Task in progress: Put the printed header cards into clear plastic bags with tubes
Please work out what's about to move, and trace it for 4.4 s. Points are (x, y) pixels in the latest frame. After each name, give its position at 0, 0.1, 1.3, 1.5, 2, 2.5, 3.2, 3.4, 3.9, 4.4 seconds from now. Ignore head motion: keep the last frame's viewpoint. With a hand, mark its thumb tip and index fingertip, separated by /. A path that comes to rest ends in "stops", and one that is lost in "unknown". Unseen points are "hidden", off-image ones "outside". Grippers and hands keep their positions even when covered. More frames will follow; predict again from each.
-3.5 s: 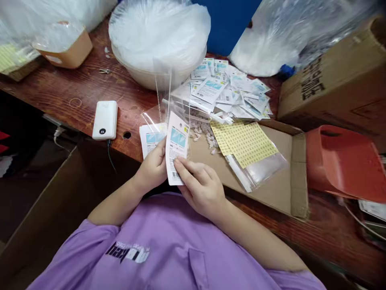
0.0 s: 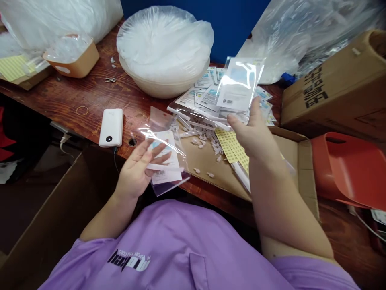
printed header card: (237, 87) (211, 100) stops
clear plastic bag: (238, 90) (208, 107) stops
printed header card: (165, 156) (165, 156) (178, 178) (184, 171) (178, 159) (171, 170) (184, 176) (190, 178) (187, 160) (187, 146)
clear plastic bag: (158, 145) (146, 142) (152, 133) (154, 128) (136, 116) (163, 170) (170, 175) (181, 162) (185, 160) (187, 151)
left hand: (151, 149)/(153, 140) (140, 146)/(142, 137) (143, 147)/(147, 133) (160, 155)/(158, 135) (174, 159)/(172, 142) (168, 168)/(176, 157) (174, 176)/(179, 152) (176, 177)/(185, 162) (190, 192)/(200, 177) (193, 196)/(207, 183)
right hand: (229, 116)/(249, 91) (215, 127)/(230, 102) (202, 193)/(194, 188) (206, 190)/(196, 180) (195, 182)/(185, 167) (187, 204)/(180, 193) (206, 205)/(194, 200) (214, 206)/(200, 201) (203, 189)/(191, 174) (196, 175)/(194, 141)

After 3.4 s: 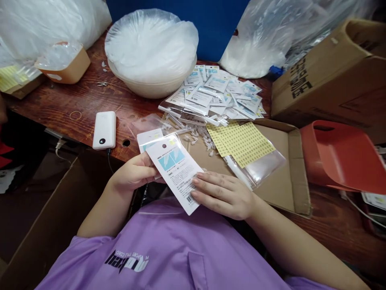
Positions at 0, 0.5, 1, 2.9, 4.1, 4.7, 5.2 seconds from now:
printed header card: (177, 172) (173, 155) (170, 141) (191, 101) stops
clear plastic bag: (166, 157) (171, 155) (172, 146) (191, 109) stops
printed header card: (148, 139) (148, 139) (148, 139) hidden (171, 169) (165, 158) (162, 151)
clear plastic bag: hidden (174, 204) (177, 206) (131, 137) (146, 137) (153, 126) (157, 126)
left hand: (164, 172)/(172, 158) (179, 186)/(188, 171) (181, 189)/(195, 176) (124, 150)/(113, 122) (135, 144)/(146, 136) (151, 183)/(163, 149) (161, 172)/(164, 148)
right hand: (204, 197)/(190, 194) (193, 182)/(180, 169) (185, 169)/(180, 137) unknown

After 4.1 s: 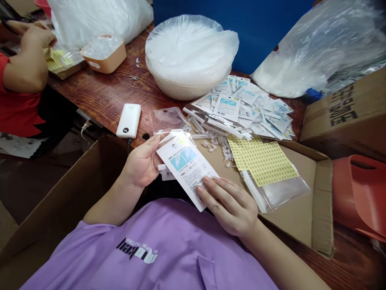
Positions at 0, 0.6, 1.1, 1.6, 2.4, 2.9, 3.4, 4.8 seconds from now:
printed header card: (188, 169) (185, 157) (183, 150) (182, 146) (231, 99) (236, 103) stops
clear plastic bag: (169, 133) (180, 123) (183, 124) (185, 129) (227, 106) (233, 110) stops
printed header card: (164, 139) (164, 139) (164, 139) (164, 139) (164, 139) (177, 157) (291, 204) (293, 219)
left hand: (161, 137)/(174, 132) (174, 177)/(190, 147) (184, 169)/(190, 147) (183, 172)/(183, 144) (170, 150)/(169, 133) (167, 147)/(163, 133) (240, 159)/(234, 153) (257, 168)/(260, 163)
right hand: (207, 195)/(197, 189) (198, 188)/(183, 174) (184, 183)/(179, 169) (185, 180)/(178, 169) (220, 121)/(235, 105) (185, 182)/(174, 173) (282, 229)/(286, 223) (293, 280)/(285, 288)

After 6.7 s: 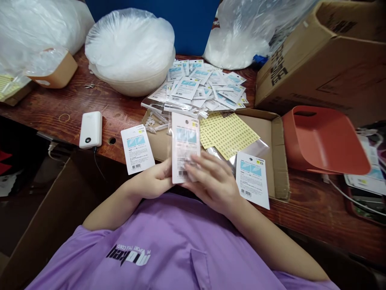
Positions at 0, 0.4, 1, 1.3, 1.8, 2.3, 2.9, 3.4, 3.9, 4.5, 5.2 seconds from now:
printed header card: (252, 179) (252, 179) (249, 170) (249, 173) (161, 187) (301, 164) (303, 180) (295, 180) (217, 210) (201, 192) (185, 152)
printed header card: (185, 147) (180, 133) (176, 104) stops
clear plastic bag: (183, 145) (179, 138) (175, 111) (175, 111) (175, 111) (175, 111) (175, 111) (175, 111) (175, 111) (175, 111) hidden
clear plastic bag: hidden hidden hidden hidden hidden hidden (242, 156) (240, 157) (192, 141) (177, 135) (181, 143)
printed header card: (138, 149) (138, 149) (137, 150) (137, 148) (128, 147) (136, 143) stops
left hand: (185, 181)/(195, 166) (181, 177)/(192, 161) (137, 150)/(131, 145) (132, 148)/(127, 146) (125, 147)/(115, 152) (126, 138)/(118, 135) (239, 162)/(221, 141) (239, 156)/(228, 145) (204, 138)/(216, 134) (169, 131)/(184, 127) (182, 160)/(198, 155)
right hand: (187, 180)/(186, 163) (176, 164)/(193, 129) (233, 191)/(240, 164) (252, 195)/(245, 177) (179, 203)/(165, 202) (283, 188)/(372, 191) (304, 200)/(341, 197) (296, 199)/(326, 196) (246, 239)/(240, 239) (223, 216)/(217, 214) (188, 190)/(183, 166)

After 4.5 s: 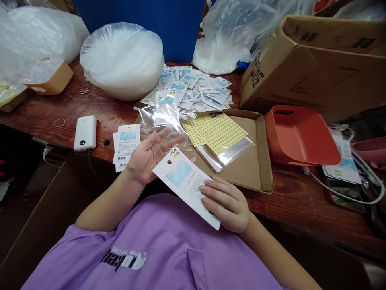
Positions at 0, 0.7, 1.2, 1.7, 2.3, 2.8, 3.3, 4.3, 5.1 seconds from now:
printed header card: (188, 185) (173, 149) (164, 129) (168, 104) (161, 105) stops
clear plastic bag: (164, 133) (168, 140) (159, 133) (167, 111) (160, 111) stops
printed header card: (128, 143) (128, 143) (128, 143) (128, 143) (128, 153) (275, 171) (276, 168) (277, 163) hidden
stack of clear plastic bags: (227, 153) (227, 153) (227, 153) (227, 153) (227, 153) (227, 153) (227, 153) (229, 153) (253, 146)
yellow sticker sheets: (215, 131) (215, 131) (215, 131) (215, 131) (215, 131) (215, 131) (221, 129) (199, 127) (199, 127)
left hand: (157, 130)/(172, 126) (168, 155)/(183, 150) (166, 174)/(173, 157) (127, 125)/(123, 107) (125, 126)/(128, 125) (208, 144)/(203, 143) (217, 146)/(222, 139) (225, 165)/(209, 147) (231, 157)/(234, 154)
right hand: (207, 206)/(202, 204) (175, 183)/(170, 161) (164, 160)/(160, 147) (159, 115)/(162, 108) (133, 176)/(130, 167) (280, 192)/(285, 188) unknown

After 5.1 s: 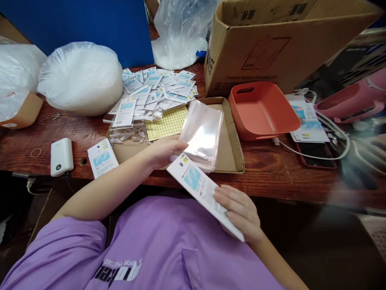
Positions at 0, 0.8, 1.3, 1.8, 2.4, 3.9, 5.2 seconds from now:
printed header card: hidden (111, 157) (80, 168) (66, 167) (47, 174) (47, 163) (73, 114)
stack of clear plastic bags: (201, 135) (66, 139) (39, 151) (33, 165) (47, 167) (53, 194) (72, 187)
clear plastic bag: hidden hidden (63, 134) (62, 149) (46, 148) (87, 165) (103, 120)
left hand: (189, 150)/(191, 146) (116, 173)/(118, 153) (79, 165)/(84, 152) (76, 174)/(78, 155) (80, 175)/(87, 163) (92, 182)/(106, 167) (104, 183)/(120, 156)

